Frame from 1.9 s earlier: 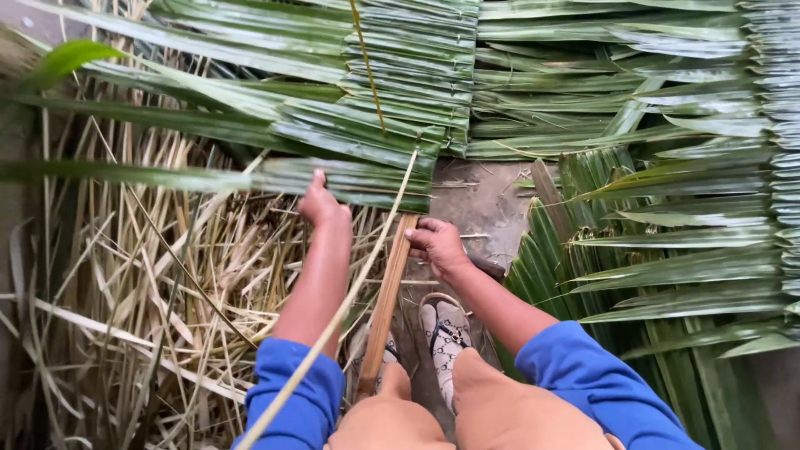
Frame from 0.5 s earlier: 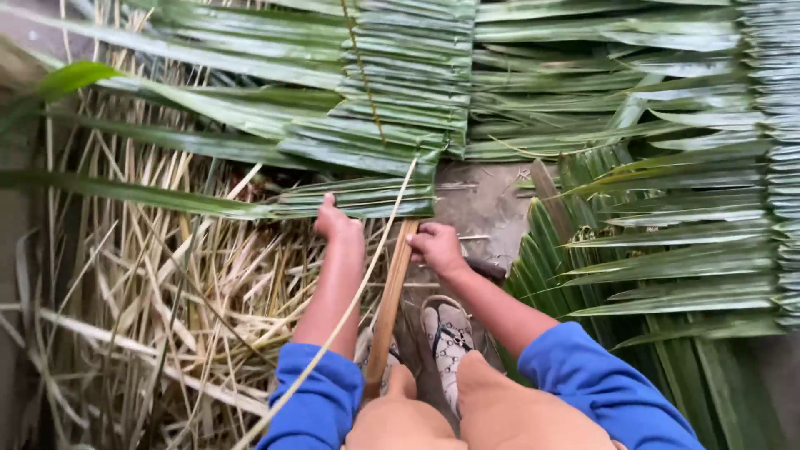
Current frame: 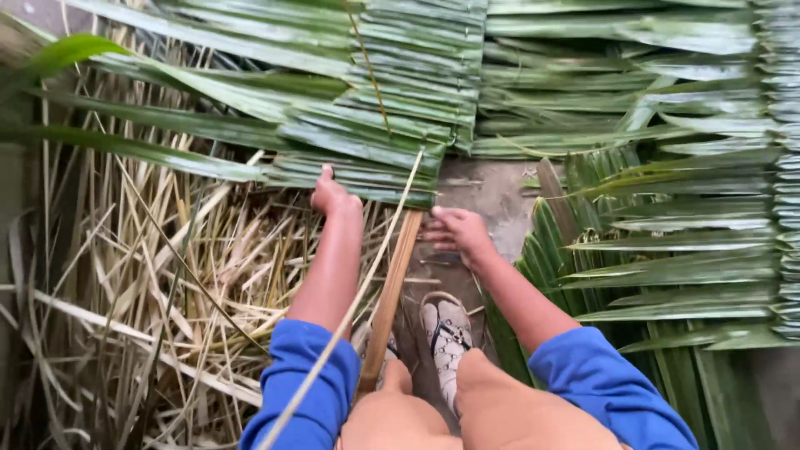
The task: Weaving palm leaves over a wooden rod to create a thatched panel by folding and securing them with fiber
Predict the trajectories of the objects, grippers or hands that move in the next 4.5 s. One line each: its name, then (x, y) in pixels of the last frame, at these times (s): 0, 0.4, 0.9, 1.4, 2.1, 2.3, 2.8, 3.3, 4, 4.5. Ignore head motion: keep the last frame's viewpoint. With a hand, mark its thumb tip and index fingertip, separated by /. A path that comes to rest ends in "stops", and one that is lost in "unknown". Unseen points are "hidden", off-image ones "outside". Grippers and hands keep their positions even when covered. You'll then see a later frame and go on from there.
wooden rod: (392, 294) (395, 294) (397, 288) (397, 290) (394, 298) (394, 300) (397, 300) (401, 302) stops
partly woven palm leaf panel: (356, 135) (363, 136) (362, 140) (361, 144) (357, 149) (358, 151) (364, 148) (361, 152) (366, 152) (369, 153)
left hand: (325, 160)/(321, 176) (328, 162)/(327, 182) (334, 143)/(327, 167) (345, 140)/(332, 163) (397, 170)/(386, 184) (399, 169)/(389, 183) (400, 170)/(388, 187) (404, 167)/(395, 184) stops
right hand: (435, 211)/(438, 212) (439, 178)/(443, 178) (439, 153)/(442, 158) (428, 164)/(440, 160) (427, 177)/(440, 172) (428, 177)/(439, 171) (446, 158)/(456, 154) (404, 136)/(403, 126) (399, 115)/(401, 111) (444, 163)/(446, 157)

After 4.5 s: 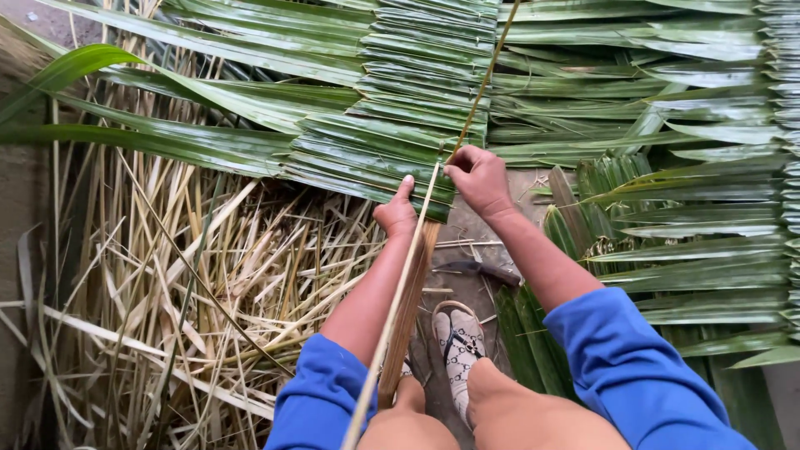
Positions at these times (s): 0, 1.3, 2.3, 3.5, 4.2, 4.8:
wooden rod: (409, 310) (407, 307) (405, 308) (402, 310) (402, 310) (390, 307)
left hand: (409, 175)/(398, 191) (410, 168)/(399, 184) (404, 172)/(395, 185) (397, 180)/(391, 194) (398, 180)/(395, 193) (384, 165)/(377, 184)
right hand: (446, 171)/(448, 166) (442, 166)/(445, 165) (434, 171)/(436, 171) (427, 184)/(427, 183) (423, 182)/(432, 182) (430, 184)/(423, 171)

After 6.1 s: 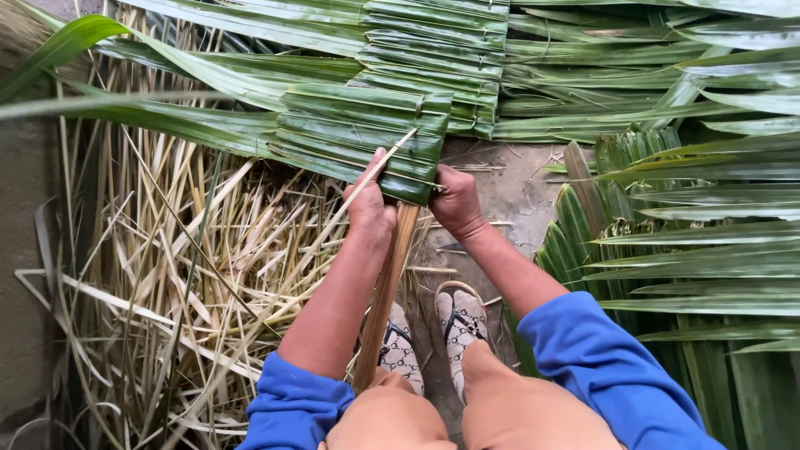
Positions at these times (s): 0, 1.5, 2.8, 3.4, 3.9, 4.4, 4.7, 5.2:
wooden rod: (386, 290) (398, 296) (406, 307) (401, 303) (405, 299) stops
partly woven palm leaf panel: (359, 138) (364, 142) (368, 167) (364, 155) (367, 154) (367, 152) (375, 145) (374, 143)
long thin fiber strip: (338, 217) (340, 272) (432, 127) (444, 123) (441, 123) (440, 145) (461, 188) (454, 202)
left hand: (382, 148)/(379, 163) (396, 161)/(390, 177) (400, 186)/(399, 207) (409, 183)/(410, 193) (424, 183)/(417, 188) (423, 178)/(417, 189) stops
right hand: (422, 183)/(419, 180) (422, 182)/(428, 170) (742, 98)/(771, 77) (442, 132)/(443, 125) (432, 136)/(431, 132) (444, 158)/(440, 147) (438, 191)/(437, 185) (431, 221)/(435, 213)

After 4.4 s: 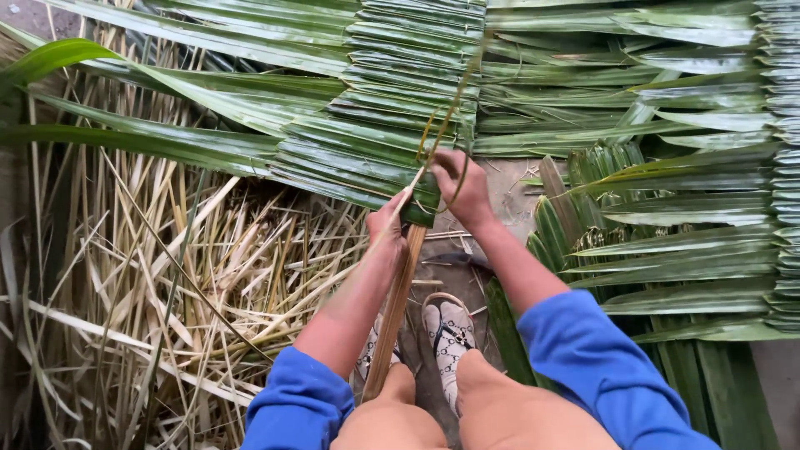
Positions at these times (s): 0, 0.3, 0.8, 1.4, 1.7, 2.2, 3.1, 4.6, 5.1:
long thin fiber strip: (431, 156) (449, 196) (443, 209) (420, 228) (439, 220) (415, 241) (406, 270) (414, 268) (415, 287)
right hand: (430, 168)/(427, 158) (426, 200)/(425, 195) (421, 229)/(424, 222) (412, 242)/(415, 243) (420, 208)/(417, 199) (414, 255)/(413, 251) (415, 269)/(409, 271) (415, 221)/(411, 215) (410, 284)/(405, 278)

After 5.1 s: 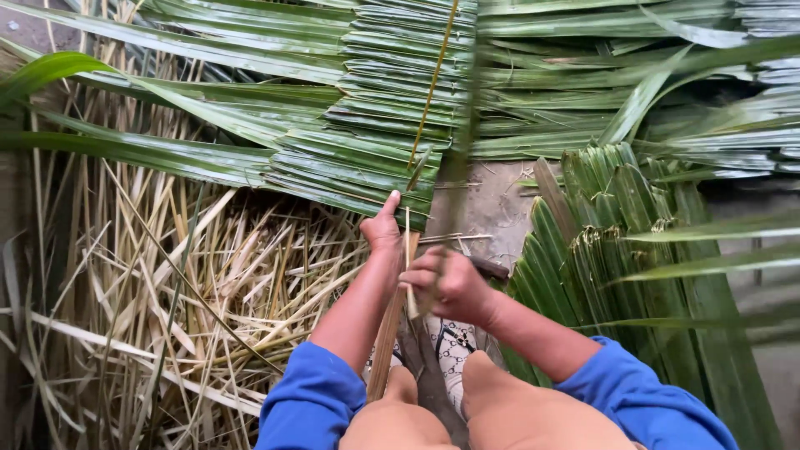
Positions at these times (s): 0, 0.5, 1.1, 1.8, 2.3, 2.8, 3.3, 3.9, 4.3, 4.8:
long thin fiber strip: (410, 288) (405, 269) (413, 292) (403, 255) (372, 267) (369, 237) (366, 237) (355, 234) (376, 198) (358, 188)
left hand: (397, 195)/(388, 207) (396, 196)/(389, 210) (395, 199)/(387, 212) (395, 197)/(389, 214) (392, 199)/(387, 213) (400, 198)/(391, 214) (389, 195)/(382, 211) (372, 199)/(373, 217) (370, 199)/(369, 213) (359, 195)/(349, 208)
right hand: (404, 285)/(400, 279) (409, 222)/(407, 219) (412, 256)/(402, 229) (399, 277)/(396, 267) (403, 237)/(398, 231) (402, 251)/(394, 237) (384, 264)/(396, 280) (391, 275)/(399, 291) (401, 269)/(402, 290) (401, 266)/(407, 290)

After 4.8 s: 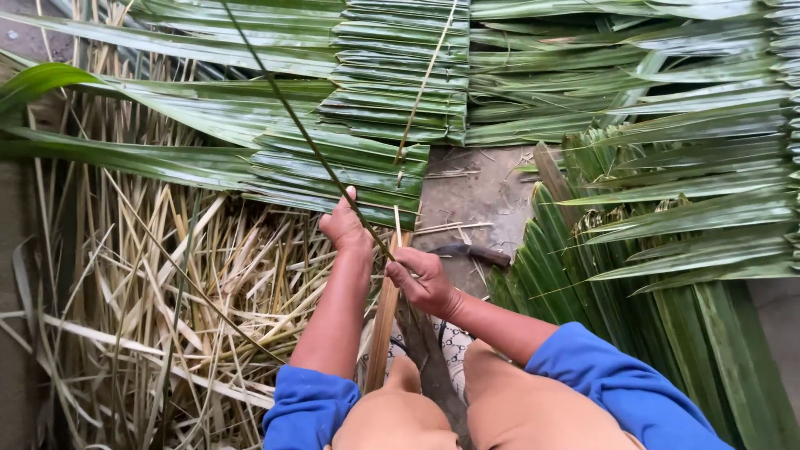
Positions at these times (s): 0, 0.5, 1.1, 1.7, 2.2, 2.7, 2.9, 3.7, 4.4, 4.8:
wooden rod: (385, 315) (384, 306) (395, 266) (389, 252) stops
partly woven palm leaf panel: (338, 175) (331, 181) (346, 118) (339, 120) stops
long thin fiber strip: (338, 185) (343, 247) (326, 219) (308, 190) stops
long green palm leaf: hidden hidden hidden hidden hidden (575, 290) (542, 304) (511, 287) (463, 288) (463, 290)
left hand: (348, 189)/(339, 203) (357, 207)/(356, 224) (413, 215)/(403, 216) (467, 268)/(477, 255) (455, 273)/(463, 263) (452, 279)/(457, 267) (446, 279)/(451, 268) (482, 287)/(472, 262) (462, 278)/(458, 270) (460, 279)/(457, 269)
right hand: (388, 262)/(395, 286) (381, 276)/(381, 246) (510, 300)/(512, 292) (589, 304)/(613, 291) (621, 300)/(644, 292) (583, 281)/(598, 283) (557, 265)/(576, 275) (514, 278)/(512, 267) (547, 284)/(549, 279) (558, 280)/(568, 277)

